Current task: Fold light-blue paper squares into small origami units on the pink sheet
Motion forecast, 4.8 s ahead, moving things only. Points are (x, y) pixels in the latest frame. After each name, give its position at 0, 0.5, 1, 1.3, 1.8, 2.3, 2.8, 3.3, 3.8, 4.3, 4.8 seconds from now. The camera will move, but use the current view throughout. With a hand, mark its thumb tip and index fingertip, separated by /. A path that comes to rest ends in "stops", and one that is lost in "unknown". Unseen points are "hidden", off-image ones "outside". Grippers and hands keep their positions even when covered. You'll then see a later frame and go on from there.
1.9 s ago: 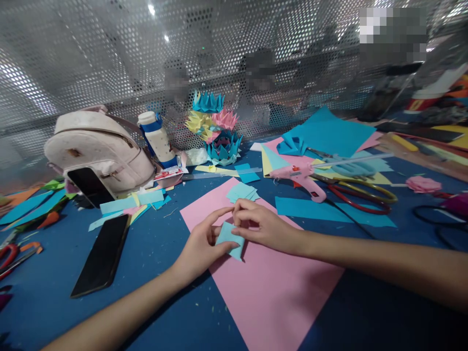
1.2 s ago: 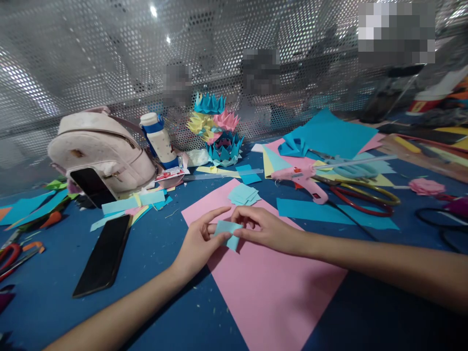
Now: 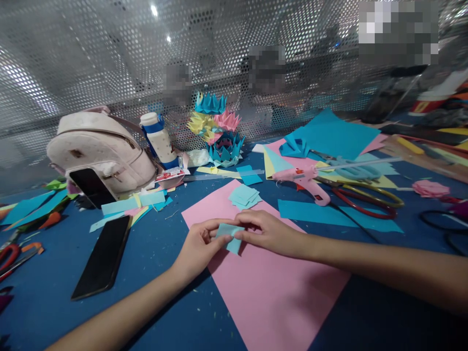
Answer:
light-blue paper piece: (230, 237) (231, 236) (236, 233) (233, 232) (236, 232) (236, 234) (229, 227) (237, 236) (243, 243) (238, 241) (243, 247)
left hand: (237, 234)/(239, 223) (232, 227)/(240, 226) (232, 231)/(230, 231) (231, 231)/(226, 228) (230, 230)/(227, 233) (230, 230)/(227, 232) (226, 225)/(222, 228) (234, 232)/(226, 223) (237, 237)/(228, 230) (231, 228)/(227, 225) (235, 235)/(235, 236)
right hand: (232, 234)/(240, 238) (233, 232)/(242, 235) (237, 219)/(243, 223) (235, 227)/(241, 228) (235, 223)/(248, 230) (236, 223)/(247, 229) (235, 231)/(252, 240) (237, 232)/(250, 254) (243, 225)/(234, 229) (237, 229)/(241, 235) (238, 238)/(244, 242)

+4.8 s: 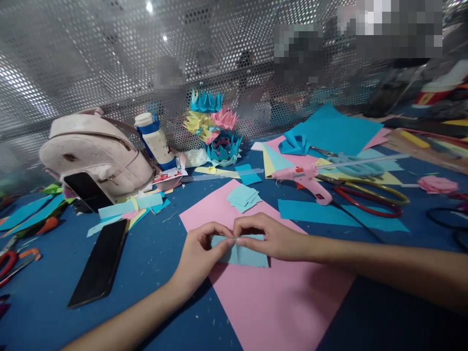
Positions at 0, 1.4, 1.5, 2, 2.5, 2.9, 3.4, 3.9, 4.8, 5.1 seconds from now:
light-blue paper piece: (241, 252) (228, 233) (228, 232) (224, 225) (238, 210) (229, 230) (234, 202) hidden hidden hidden
left hand: (233, 239)/(233, 239) (220, 226)/(210, 236) (219, 226)/(208, 236) (218, 224)/(214, 231) (212, 220)/(207, 231) (219, 226)/(224, 242) (214, 211)/(221, 213) (230, 177)/(228, 182) (244, 192)/(241, 189) (243, 200)/(239, 194)
right hand: (236, 242)/(242, 246) (236, 227)/(244, 227) (235, 225)/(246, 226) (235, 225)/(244, 225) (238, 212)/(250, 218) (233, 231)/(237, 224) (242, 200)/(242, 200) (249, 198)/(244, 187) (245, 204)/(243, 189) (246, 199)/(243, 196)

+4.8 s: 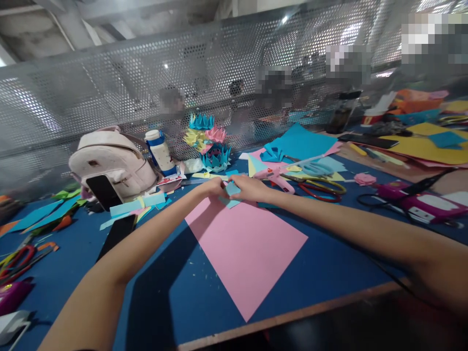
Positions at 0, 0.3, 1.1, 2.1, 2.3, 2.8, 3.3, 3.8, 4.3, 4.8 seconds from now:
stack of light-blue paper squares: (232, 191) (230, 190) (215, 204) (219, 208) (217, 211) (215, 212) (214, 209) stops
left hand: (231, 189)/(230, 188) (230, 193)/(226, 189) (212, 212)/(206, 205) (213, 215)/(211, 219) (217, 219)/(211, 224) (209, 212)/(210, 214) (216, 216)/(207, 216) (214, 214)/(207, 215) (211, 214)/(210, 210) (214, 214)/(213, 202)
right hand: (231, 196)/(230, 186) (232, 192)/(229, 190) (221, 202)/(216, 196) (224, 207)/(215, 198) (223, 210)/(213, 201) (219, 207)/(213, 202) (221, 204)/(214, 200) (213, 213)/(204, 197) (209, 220)/(200, 198) (216, 214)/(205, 196)

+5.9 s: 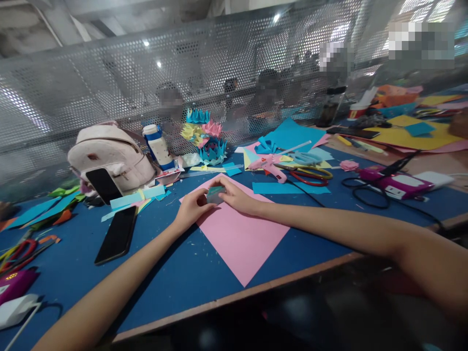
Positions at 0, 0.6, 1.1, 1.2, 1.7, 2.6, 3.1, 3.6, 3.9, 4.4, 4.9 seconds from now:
stack of light-blue paper squares: (215, 195) (215, 195) (215, 195) (215, 195) (215, 198) (215, 203) (211, 201) (213, 204) (213, 205) (181, 192) (162, 199)
left hand: (218, 204)/(209, 202) (217, 202)/(216, 189) (218, 204)/(213, 196) (218, 204)/(211, 198) (222, 210)/(219, 186) (221, 214)/(222, 188) (216, 208)/(214, 181) (216, 209)/(219, 198) (218, 206)/(219, 208) (189, 189)/(192, 191) (174, 202)/(171, 190)
right hand: (223, 195)/(211, 187) (223, 194)/(209, 185) (223, 195)/(208, 191) (223, 196)/(208, 192) (222, 195)/(207, 187) (218, 198)/(208, 182) (215, 212)/(201, 193) (213, 211)/(200, 198) (215, 211)/(201, 199) (215, 209)/(203, 192) (222, 193)/(210, 181)

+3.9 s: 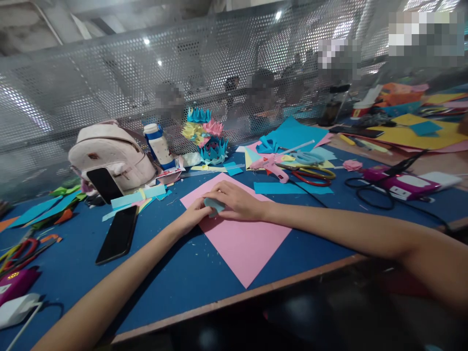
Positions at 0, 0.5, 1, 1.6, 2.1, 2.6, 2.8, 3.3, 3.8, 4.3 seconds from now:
stack of light-blue paper squares: (214, 205) (181, 192) (162, 199) (159, 205) stops
large pink paper sheet: (239, 229) (239, 229) (239, 229) (240, 224) (226, 214) (249, 225) (250, 216) (255, 224) (257, 230) (245, 218)
left hand: (219, 206)/(220, 208) (190, 189)/(192, 191) (175, 202)/(172, 190) (201, 192)/(197, 191) (185, 187)/(184, 188) (200, 188)/(206, 185) (200, 186)/(210, 181) (202, 200)/(220, 186) (217, 203)/(225, 186) (216, 200)/(221, 183)
right hand: (216, 212)/(202, 198) (216, 209)/(203, 192) (223, 193)/(211, 181) (255, 217)/(241, 219) (245, 180)/(235, 158) (249, 177)/(229, 171) (253, 177)/(233, 173) (243, 196)/(224, 190) (238, 209)/(224, 210) (241, 205)/(228, 209)

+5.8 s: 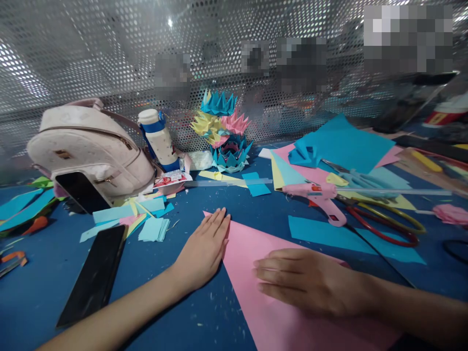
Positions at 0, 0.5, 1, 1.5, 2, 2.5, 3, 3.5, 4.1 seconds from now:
large pink paper sheet: (287, 292) (287, 291) (286, 290) (287, 290) (292, 299) (301, 311) (284, 290) (283, 289) (281, 286)
left hand: (226, 241)/(233, 218) (220, 240)/(231, 218) (222, 240)/(231, 218) (233, 246)/(232, 217) (235, 252)/(234, 215) (234, 261)/(225, 219) (229, 257)/(226, 222) (210, 239)/(221, 218) (215, 241)/(222, 222)
right hand: (282, 293)/(258, 288) (282, 293)/(260, 287) (282, 293)/(259, 287) (283, 295)/(260, 289) (283, 296)/(259, 292) (276, 294)/(248, 287) (273, 291)/(244, 286) (274, 290)/(244, 282) (271, 294)/(242, 283)

